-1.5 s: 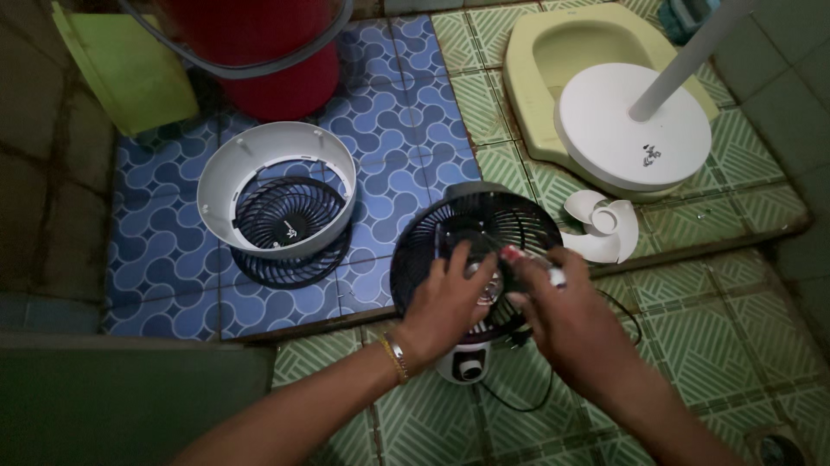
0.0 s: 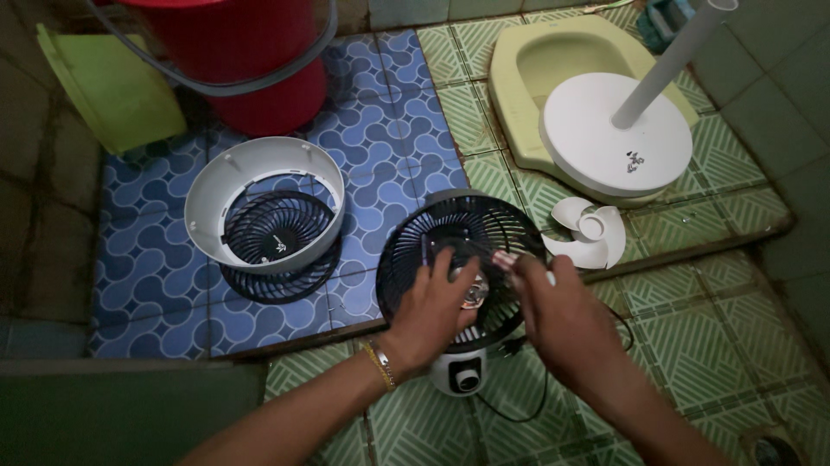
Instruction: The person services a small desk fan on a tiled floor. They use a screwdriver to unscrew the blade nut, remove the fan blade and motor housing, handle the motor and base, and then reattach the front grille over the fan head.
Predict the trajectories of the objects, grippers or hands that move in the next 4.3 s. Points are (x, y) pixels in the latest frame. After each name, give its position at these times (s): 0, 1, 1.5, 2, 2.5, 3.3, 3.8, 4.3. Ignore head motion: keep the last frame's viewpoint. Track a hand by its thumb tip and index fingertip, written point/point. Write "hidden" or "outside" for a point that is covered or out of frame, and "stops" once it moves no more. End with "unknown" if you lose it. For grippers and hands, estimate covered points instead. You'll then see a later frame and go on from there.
left hand: (470, 317)/(475, 260) (471, 318)/(477, 260) (472, 319)/(478, 262) (469, 318)/(474, 260) (468, 312)/(471, 255) (472, 305)/(456, 253) (466, 313)/(452, 266) (466, 312)/(452, 265)
right hand: (522, 290)/(523, 265) (507, 284)/(517, 252) (516, 310)/(489, 263) (508, 289)/(501, 253) (510, 285)/(530, 247) (513, 272)/(536, 237) (511, 270)/(529, 236) (514, 277)/(519, 252)

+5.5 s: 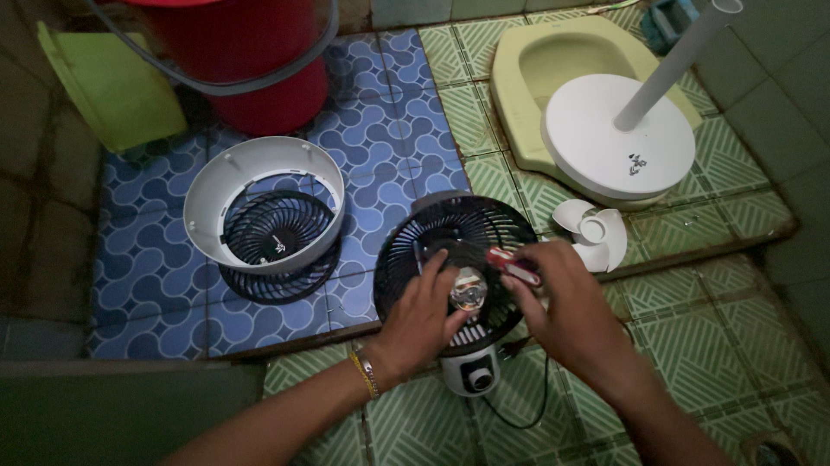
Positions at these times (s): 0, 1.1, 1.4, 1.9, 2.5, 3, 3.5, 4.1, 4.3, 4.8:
red and white flag-pattern screwdriver: (507, 263) (508, 261) (519, 262) (565, 273) (572, 280) (606, 334) (501, 297) stops
left hand: (469, 316)/(454, 266) (479, 316)/(452, 237) (478, 319)/(448, 236) (476, 281)/(451, 235) (461, 277)/(466, 256) (462, 275)/(469, 258) (454, 269)/(466, 265) (323, 323)/(316, 326) (319, 320)/(311, 326) (342, 295)/(330, 294)
right hand: (508, 284)/(521, 255) (523, 295)/(520, 267) (534, 295)/(537, 268) (577, 299)/(589, 265) (599, 304)/(608, 273) (602, 275)/(602, 262) (473, 297)/(487, 286) stops

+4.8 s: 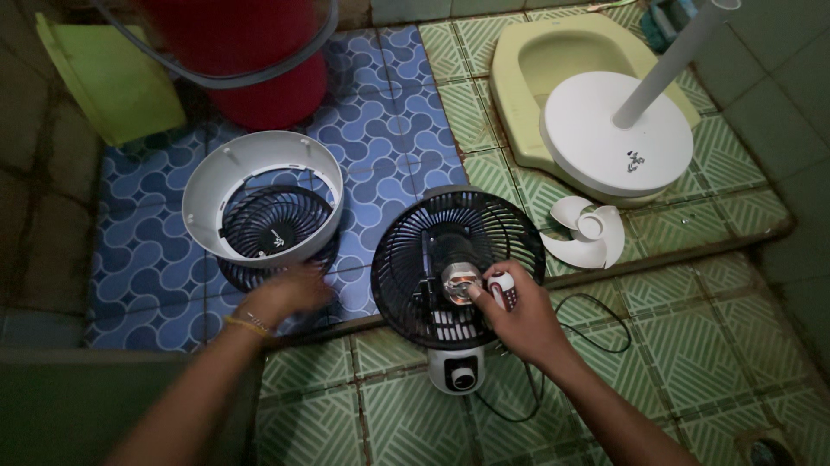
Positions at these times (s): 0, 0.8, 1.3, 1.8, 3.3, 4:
red and white flag-pattern screwdriver: (502, 290) (582, 301) (531, 260) (490, 265) (481, 259) (484, 253)
fan body with motor and black rear grille: (458, 277) (466, 278) (468, 275) (471, 274) (476, 271) (478, 271)
left hand: (340, 291)/(328, 290) (467, 308)/(434, 263) (470, 301)/(437, 270) (474, 297)/(437, 261) (485, 293)/(460, 254) (488, 296)/(452, 251)
right hand: (473, 290)/(488, 280) (577, 251)/(571, 234) (556, 272)/(594, 240) (502, 295)/(527, 267) (495, 294)/(477, 263) (488, 283)/(491, 242)

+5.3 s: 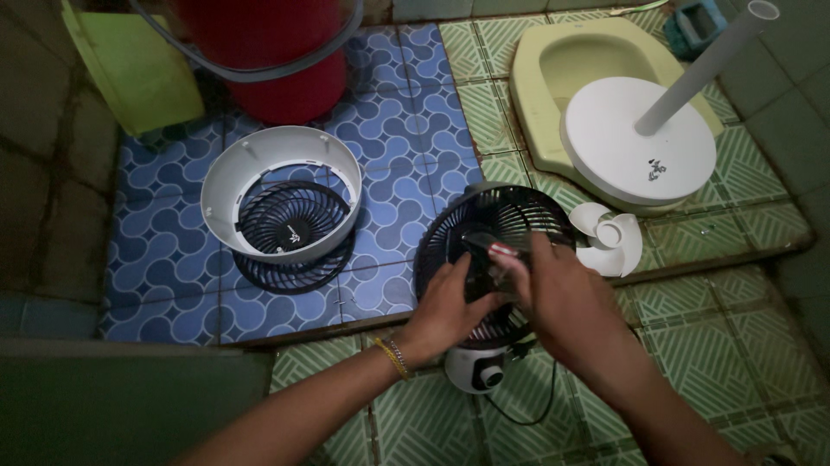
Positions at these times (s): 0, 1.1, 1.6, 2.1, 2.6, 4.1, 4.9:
right hand: (513, 272)/(532, 258) (506, 275)/(528, 238) (506, 283)/(496, 244) (500, 273)/(514, 237) (509, 264)/(524, 249) (502, 271)/(503, 245) (525, 281)/(526, 256)

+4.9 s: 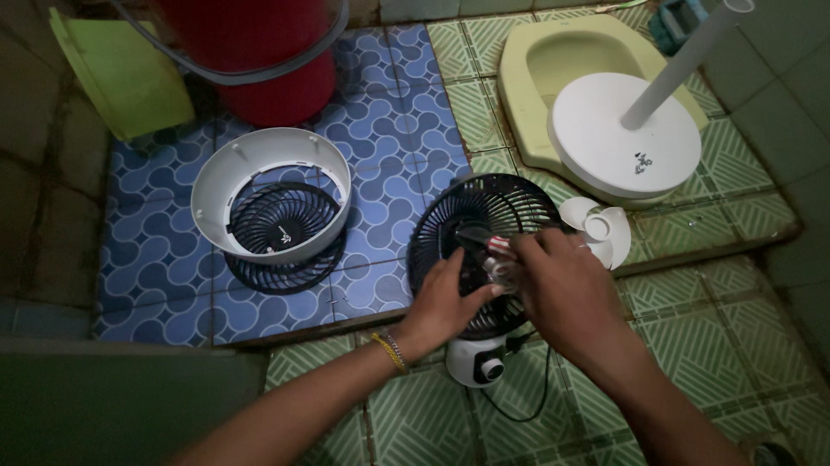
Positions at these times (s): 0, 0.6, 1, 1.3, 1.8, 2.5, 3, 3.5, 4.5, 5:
red and white flag-pattern screwdriver: (501, 246) (487, 248) (490, 246) (495, 245) (573, 231) (541, 251) (520, 252) (518, 252) (516, 252) (523, 251)
right hand: (517, 275)/(517, 251) (491, 275)/(487, 246) (499, 270)/(501, 245) (504, 275)/(507, 250) (576, 239)/(628, 192) (549, 269)/(590, 235) (523, 273)/(560, 244) (521, 274)/(559, 245) (519, 275)/(556, 244) (525, 275)/(565, 244)

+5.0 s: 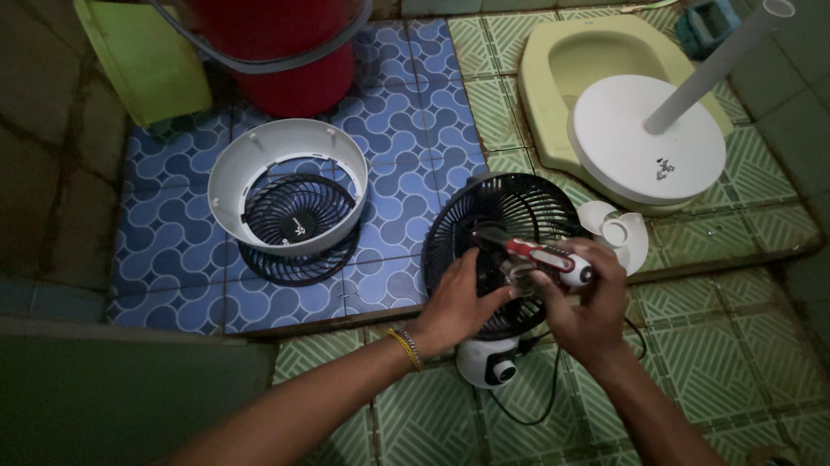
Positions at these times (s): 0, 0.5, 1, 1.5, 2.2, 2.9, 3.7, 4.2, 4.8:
red and white flag-pattern screwdriver: (536, 254) (586, 263) (606, 266) (601, 270) (669, 274) (539, 292) (539, 289) (539, 289) (452, 424)
left hand: (513, 294)/(481, 250) (509, 291)/(459, 224) (498, 290)/(483, 260) (499, 293)/(485, 274) (502, 304)/(489, 283) (475, 276)/(472, 256) (350, 297)/(350, 289) (439, 211)/(432, 205) (433, 206)/(424, 207)
right hand: (537, 278)/(580, 249) (594, 281)/(649, 261) (655, 271)/(676, 252) (650, 271)/(662, 259) (737, 266)/(716, 264) (511, 295)/(522, 265) (511, 291)/(522, 263) (513, 289)/(526, 265) (446, 441)/(446, 409)

